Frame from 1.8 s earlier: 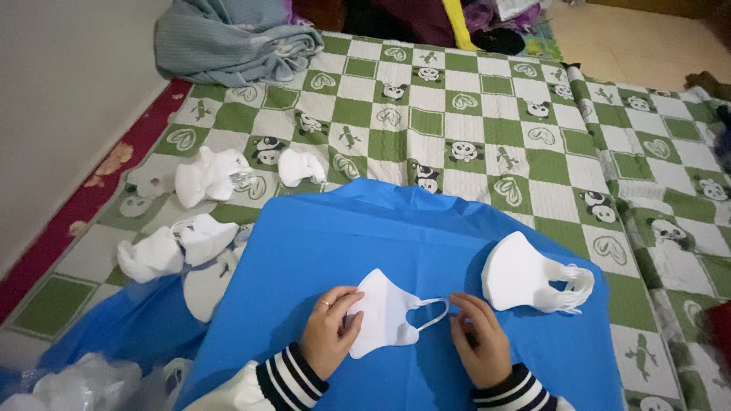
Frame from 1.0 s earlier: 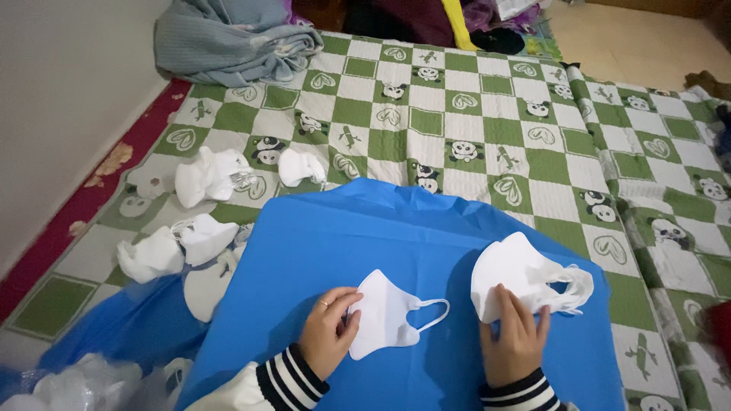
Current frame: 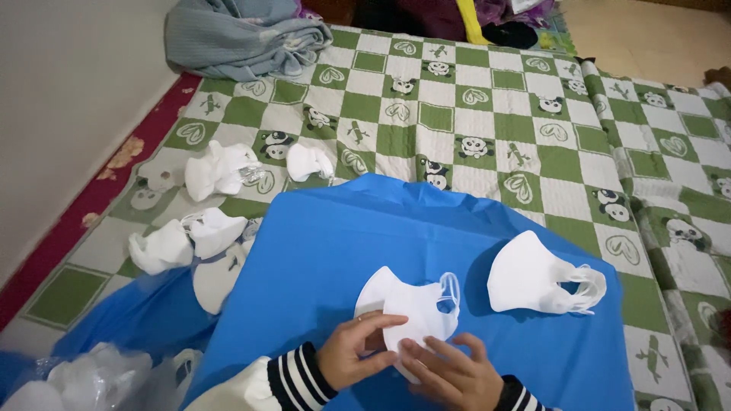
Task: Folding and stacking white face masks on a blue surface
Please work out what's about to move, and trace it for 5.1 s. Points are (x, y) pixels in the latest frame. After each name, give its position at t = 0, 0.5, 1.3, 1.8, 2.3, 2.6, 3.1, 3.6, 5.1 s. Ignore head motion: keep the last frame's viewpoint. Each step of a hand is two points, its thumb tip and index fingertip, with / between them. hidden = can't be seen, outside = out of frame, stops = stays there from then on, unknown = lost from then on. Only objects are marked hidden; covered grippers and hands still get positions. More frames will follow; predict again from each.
white folded face mask: (416, 320) (407, 366) (389, 307) (389, 310) (389, 307) (389, 307) (388, 306) (388, 307) (388, 291)
left hand: (397, 351)/(405, 318) (389, 367)/(402, 357) (371, 315)/(372, 294) (372, 319)/(375, 296) (371, 316)/(372, 299) (371, 317)/(372, 300) (385, 330)/(375, 294) (385, 346)/(386, 299) (380, 330)/(374, 292)
right hand: (409, 382)/(405, 355) (451, 370)/(439, 321) (459, 320)/(460, 300) (455, 320)/(456, 302) (456, 320)/(459, 302) (459, 318)/(459, 301) (460, 320)/(462, 302) (456, 322)/(451, 308) (506, 310)/(500, 301)

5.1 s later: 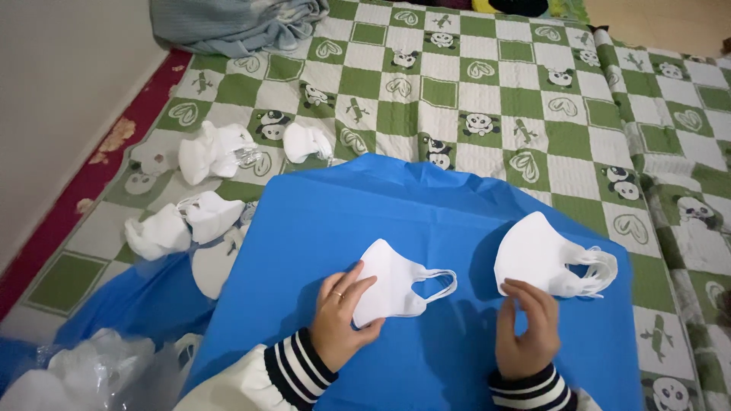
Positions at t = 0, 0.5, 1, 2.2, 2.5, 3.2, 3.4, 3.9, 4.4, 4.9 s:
white folded face mask: (533, 256) (531, 255) (526, 258) (416, 330) (395, 297) (392, 284) stops
left hand: (381, 316)/(374, 278) (381, 317)/(374, 279) (383, 312)/(375, 278) (392, 333)/(388, 283) (367, 293)/(349, 251) (362, 286)/(366, 270) (363, 287)/(365, 271) (359, 285)/(361, 265) (396, 333)/(381, 265) (384, 317)/(385, 274)
right hand: (511, 297)/(506, 287) (524, 293)/(523, 264) (520, 291)/(518, 271) (459, 319)/(462, 297) (455, 316)/(453, 302) (454, 305)/(451, 285) (452, 307)/(449, 286) (454, 306)/(452, 292) (451, 311)/(443, 283) (452, 306)/(445, 281)

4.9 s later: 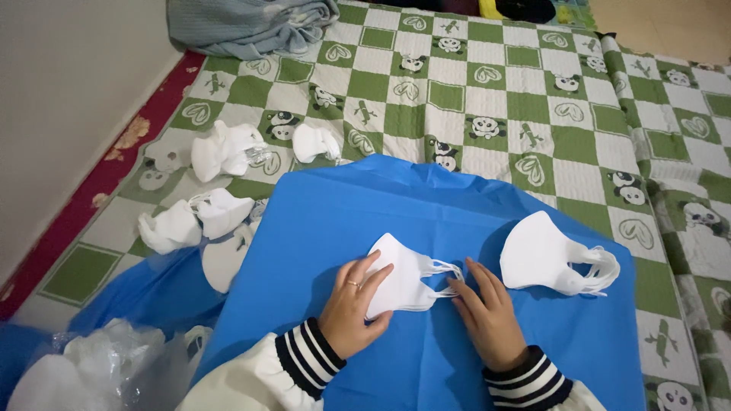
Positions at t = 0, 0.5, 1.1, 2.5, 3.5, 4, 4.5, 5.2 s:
white folded face mask: (538, 253) (538, 253) (538, 253) (538, 253) (538, 266) (419, 264) (395, 269) (395, 275)
left hand: (390, 309)/(392, 267) (390, 308)/(393, 275) (386, 309)/(393, 274) (490, 273)/(499, 258) (485, 250)/(494, 254) (381, 261)/(376, 248) (369, 278)/(357, 251) (373, 284)/(369, 267)
right hand: (456, 301)/(450, 276) (457, 301)/(456, 279) (458, 302)/(452, 280) (534, 298)/(528, 293) (526, 308)/(550, 300) (486, 284)/(497, 229) (464, 269)/(472, 250) (458, 270)/(460, 265)

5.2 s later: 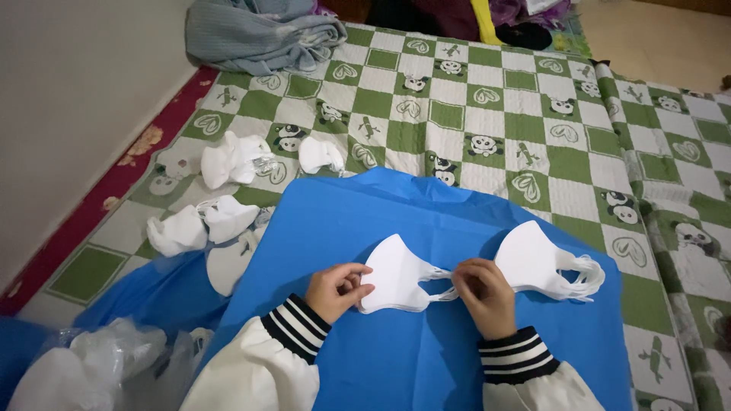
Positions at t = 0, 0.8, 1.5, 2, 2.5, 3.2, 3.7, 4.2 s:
white folded face mask: (529, 258) (529, 258) (529, 258) (525, 258) (532, 255) (402, 292) (392, 288) (394, 273)
left hand: (373, 287)/(370, 272) (366, 280)/(364, 265) (364, 278)/(362, 264) (362, 270)/(366, 267) (358, 269)/(362, 262) (372, 320)/(382, 272) (366, 295)/(355, 302) (367, 285)/(363, 260)
right hand: (454, 277)/(456, 271) (450, 282)/(447, 266) (492, 252)/(490, 228) (531, 246)/(555, 224) (554, 236)/(561, 238) (422, 292)/(428, 282) (441, 295)/(431, 264) (452, 278)/(447, 259)

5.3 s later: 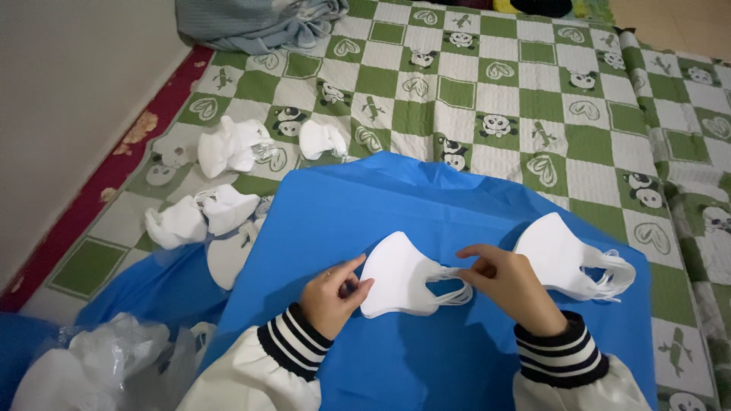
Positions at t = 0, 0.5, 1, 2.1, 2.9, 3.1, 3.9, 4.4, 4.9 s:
white folded face mask: (552, 252) (552, 252) (548, 254) (560, 244) (425, 317) (403, 331) (391, 280) (396, 279) (399, 277)
left hand: (372, 283)/(363, 255) (370, 283)/(368, 259) (370, 285)/(365, 262) (369, 284)/(365, 264) (366, 303)/(382, 288) (375, 337)/(381, 307) (370, 284)/(364, 283) (372, 289)/(364, 270) (366, 285)/(367, 263)
right hand: (459, 273)/(456, 258) (523, 245)/(518, 233) (566, 237)/(575, 226) (598, 227)/(607, 230) (440, 293)/(445, 287) (418, 307)/(418, 299) (464, 282)/(450, 253) (466, 276)/(455, 254) (465, 273)/(457, 253)

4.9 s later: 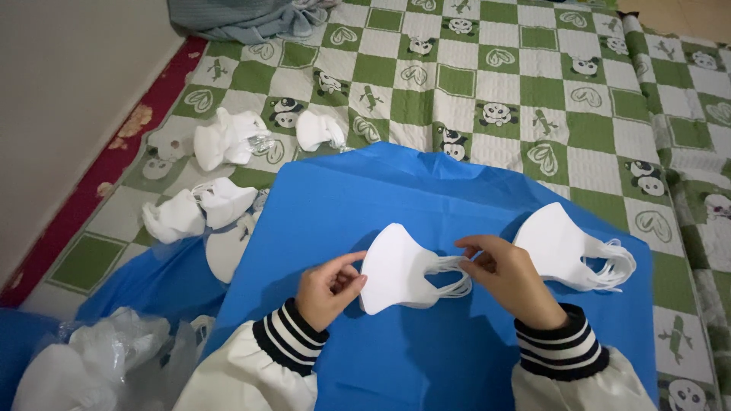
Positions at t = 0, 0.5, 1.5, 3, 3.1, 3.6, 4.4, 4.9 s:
left hand: (363, 278)/(364, 255) (364, 273)/(361, 257) (385, 315)/(365, 250) stops
right hand: (464, 265)/(456, 244) (462, 268)/(454, 248) (460, 309)/(446, 285) (562, 241)/(560, 225) (573, 232)/(584, 209) (560, 234)/(577, 213) (580, 227)/(590, 218) (592, 222)/(601, 221)

